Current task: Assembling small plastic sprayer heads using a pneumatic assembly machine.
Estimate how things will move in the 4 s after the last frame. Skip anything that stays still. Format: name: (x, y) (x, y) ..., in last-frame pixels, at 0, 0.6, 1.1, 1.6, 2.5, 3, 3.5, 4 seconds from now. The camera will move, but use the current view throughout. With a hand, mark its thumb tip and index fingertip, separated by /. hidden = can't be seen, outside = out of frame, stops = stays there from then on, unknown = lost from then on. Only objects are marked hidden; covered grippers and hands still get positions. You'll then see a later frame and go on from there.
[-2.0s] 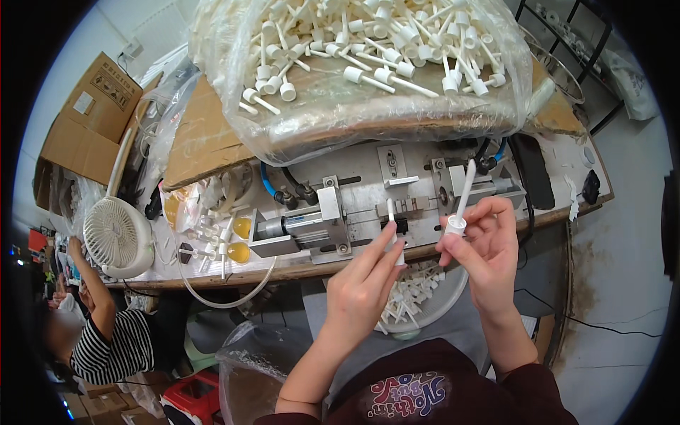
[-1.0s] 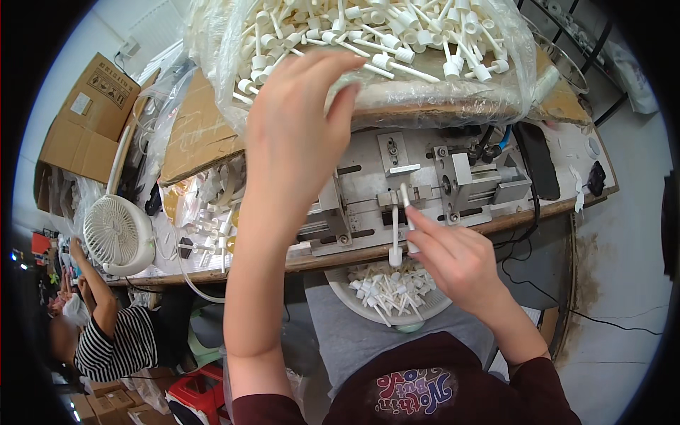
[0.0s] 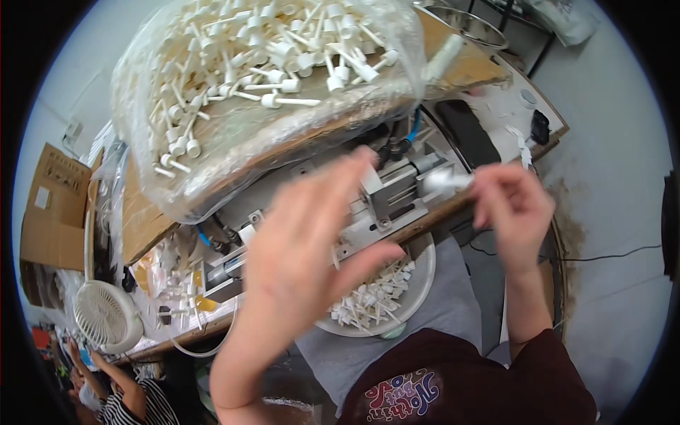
white plastic sprayer head: (449, 182) (525, 149) hidden hidden hidden hidden hidden hidden
white plastic sprayer head: (287, 101) (291, 102) (247, 193) (325, 246) (327, 224) (323, 225) hidden hidden
white plastic sprayer head: hidden hidden hidden hidden (291, 98) (313, 140) (325, 236) (321, 222)
white plastic sprayer head: hidden hidden hidden hidden hidden (346, 123) (380, 208) (390, 230)
left hand: (371, 225)/(365, 182) (279, 107)/(277, 97) (278, 227)/(254, 202) (337, 281)/(331, 257) (344, 265)/(338, 243) (350, 263)/(332, 238) (339, 271)/(334, 250) (342, 266)/(337, 245)
right hand: (484, 179)/(480, 172) (521, 135)/(528, 119) (266, 108)/(268, 81) (249, 107)/(241, 92) (310, 101)/(307, 92) (360, 138)/(343, 126) (386, 225)/(369, 221) (389, 233)/(373, 224)

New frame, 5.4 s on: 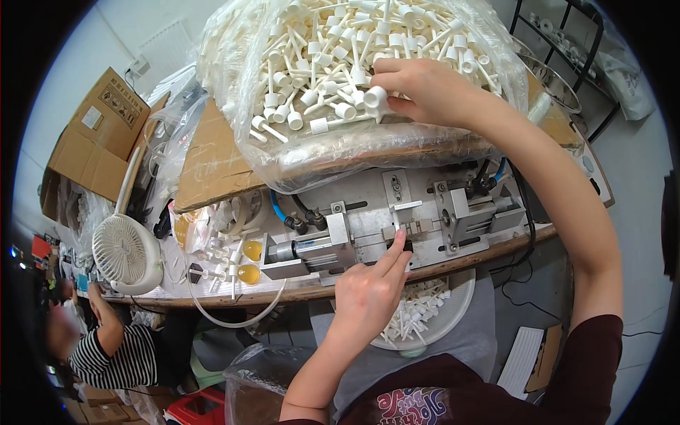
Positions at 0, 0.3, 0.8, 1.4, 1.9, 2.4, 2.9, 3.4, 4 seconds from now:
white plastic sprayer head: (376, 99) (402, 89) (393, 254) (397, 231) (401, 245) hidden hidden hidden hidden
white plastic sprayer head: hidden (425, 50) (445, 198) (448, 240) (426, 296) (397, 232) (401, 241) hidden hidden
white plastic sprayer head: hidden (451, 51) (457, 267) (499, 235) (472, 238) (486, 231) (433, 252) (396, 226) (394, 267)
white plastic sprayer head: (334, 123) (334, 123) (334, 123) (334, 123) (334, 123) (334, 123) (334, 123) (330, 123) (338, 199)
left hand: (404, 275)/(405, 256) (406, 276)/(407, 253) (403, 289)/(401, 264) (405, 274)/(405, 257) (424, 309)/(427, 271) (405, 275)/(406, 258) (401, 270)/(394, 247) (318, 134)/(308, 115) (369, 237)/(343, 200)
right hand: (389, 101)/(383, 92) (409, 78)/(400, 76) (446, 248)/(435, 223) (481, 249)/(475, 238) (465, 251)/(453, 258) (484, 247)/(470, 205) (437, 288)/(438, 266) (412, 273)/(408, 260) (435, 153)/(427, 137)

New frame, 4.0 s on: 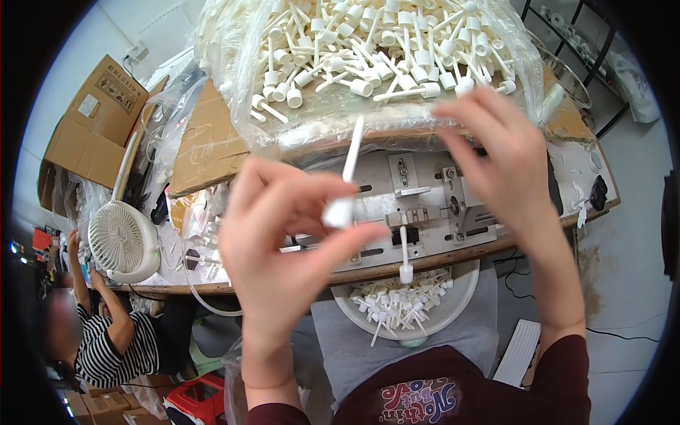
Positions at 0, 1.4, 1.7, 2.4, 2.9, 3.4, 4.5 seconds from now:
white plastic sprayer head: hidden (440, 255) (393, 244) (407, 217) hidden hidden hidden
white plastic sprayer head: hidden (446, 265) (468, 259) (460, 264) (409, 238) (407, 217) hidden
white plastic sprayer head: hidden (453, 277) (475, 268) (476, 260) (469, 261) (462, 280) (404, 211)
left hand: (379, 223)/(352, 182) (415, 265)/(422, 221) (411, 276)/(407, 241) (414, 269)/(418, 243) (415, 276)/(416, 253) (412, 265)/(414, 244) (408, 265)/(412, 244)
right hand: (452, 136)/(444, 118) (463, 261)/(473, 240) (490, 255)/(492, 238) (474, 248)/(470, 240) (469, 248)/(456, 247) (459, 268)/(456, 270) (478, 303)/(467, 309)

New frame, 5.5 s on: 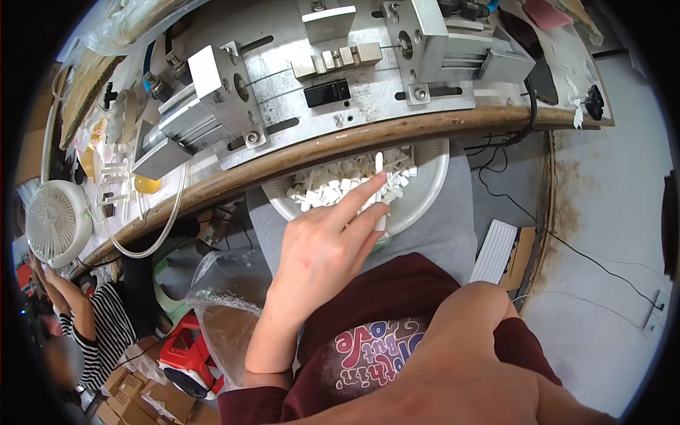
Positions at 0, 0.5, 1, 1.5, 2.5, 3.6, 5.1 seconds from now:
white plastic sprayer head: (379, 183) (388, 178) (389, 176) (393, 179) (379, 176) hidden hidden
left hand: (372, 232)/(376, 215) (377, 235)/(382, 218) (378, 234)/(383, 219) (381, 235)/(386, 220) (369, 226)/(375, 210) (358, 222)/(383, 186) (333, 148)/(334, 108)
right hand: outside outside outside outside (517, 341)/(426, 345) outside (444, 106)/(405, 106)

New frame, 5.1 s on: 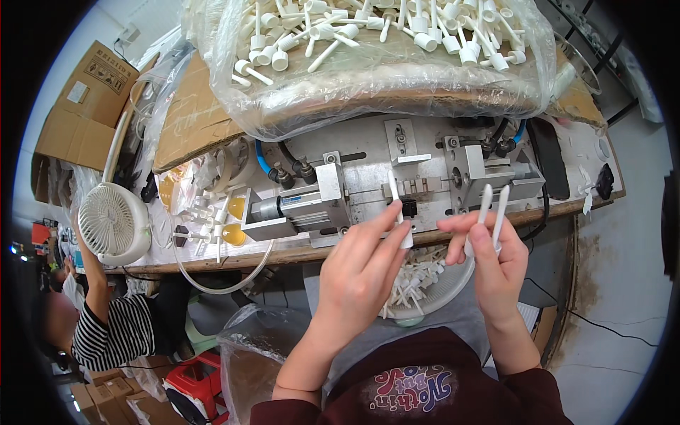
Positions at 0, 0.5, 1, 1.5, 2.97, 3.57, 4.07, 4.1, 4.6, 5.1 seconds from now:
white plastic sprayer head: (399, 210) (404, 182) (401, 209) hidden hidden hidden hidden hidden hidden hidden
white plastic sprayer head: (480, 219) (476, 242) (473, 258) (428, 277) (450, 301) (399, 290) (371, 246) (371, 243) (366, 216) (395, 178)
white plastic sprayer head: (498, 220) (494, 223) (495, 223) (473, 253) (491, 287) (442, 280) (399, 182) (399, 184) (404, 210) hidden
left hand: (400, 248)/(407, 223) (404, 243)/(408, 221) (454, 286)/(456, 253) (436, 312)/(430, 299) (466, 330)/(462, 308) (418, 323)/(407, 300) (385, 283)/(375, 261) (384, 280)/(374, 259) (374, 256)/(371, 231) (404, 241)/(407, 219)
right hand: (475, 230)/(451, 227) (480, 232)/(464, 234) (485, 223)/(479, 230) (484, 225)/(461, 250) (482, 301)/(482, 278) (437, 304)/(434, 293) (419, 240)/(411, 218) (420, 241)/(412, 220) (397, 167)/(400, 151) (340, 48)/(344, 30)

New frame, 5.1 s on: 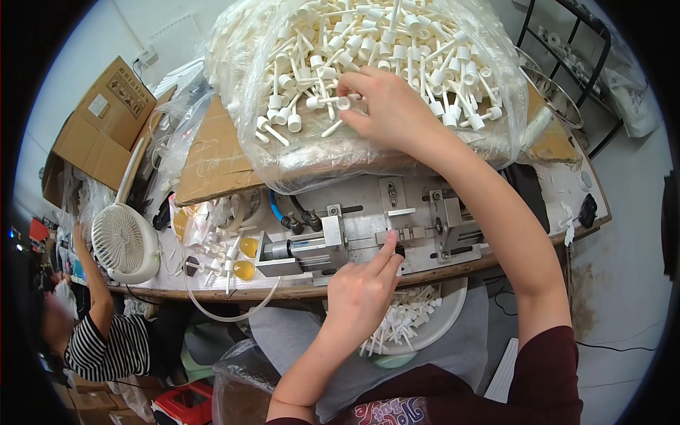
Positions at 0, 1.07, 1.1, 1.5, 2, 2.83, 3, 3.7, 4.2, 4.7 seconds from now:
white plastic sprayer head: (338, 102) (389, 257) (388, 257) (391, 235) (391, 234) hidden hidden hidden hidden hidden
white plastic sprayer head: hidden (372, 112) (369, 111) (356, 121) (350, 200) (391, 235) (393, 234) hidden hidden hidden
white plastic sprayer head: hidden hidden hidden hidden (373, 122) (366, 105) (384, 108) (375, 251) (393, 235) (388, 277)
white plastic sprayer head: hidden hidden hidden hidden (366, 126) (366, 126) (366, 126) (366, 126) (387, 129) (409, 252)
left hand: (395, 280)/(398, 261) (363, 119)/(365, 98) (364, 117)/(364, 98) (371, 131)/(366, 107) (359, 241)/(354, 204) (397, 278)/(399, 261) (397, 278)/(398, 260) (383, 283)/(378, 261) (398, 279)/(400, 262) (290, 119)/(296, 101)
right hand: (346, 113)/(350, 95) (399, 283)/(392, 260) (399, 284)/(392, 259) (398, 282)/(391, 247) (402, 282)/(402, 266) (380, 113)/(379, 90) (383, 115)/(398, 108) (388, 145)/(374, 125) (393, 141)/(391, 126) (421, 281)/(420, 269)

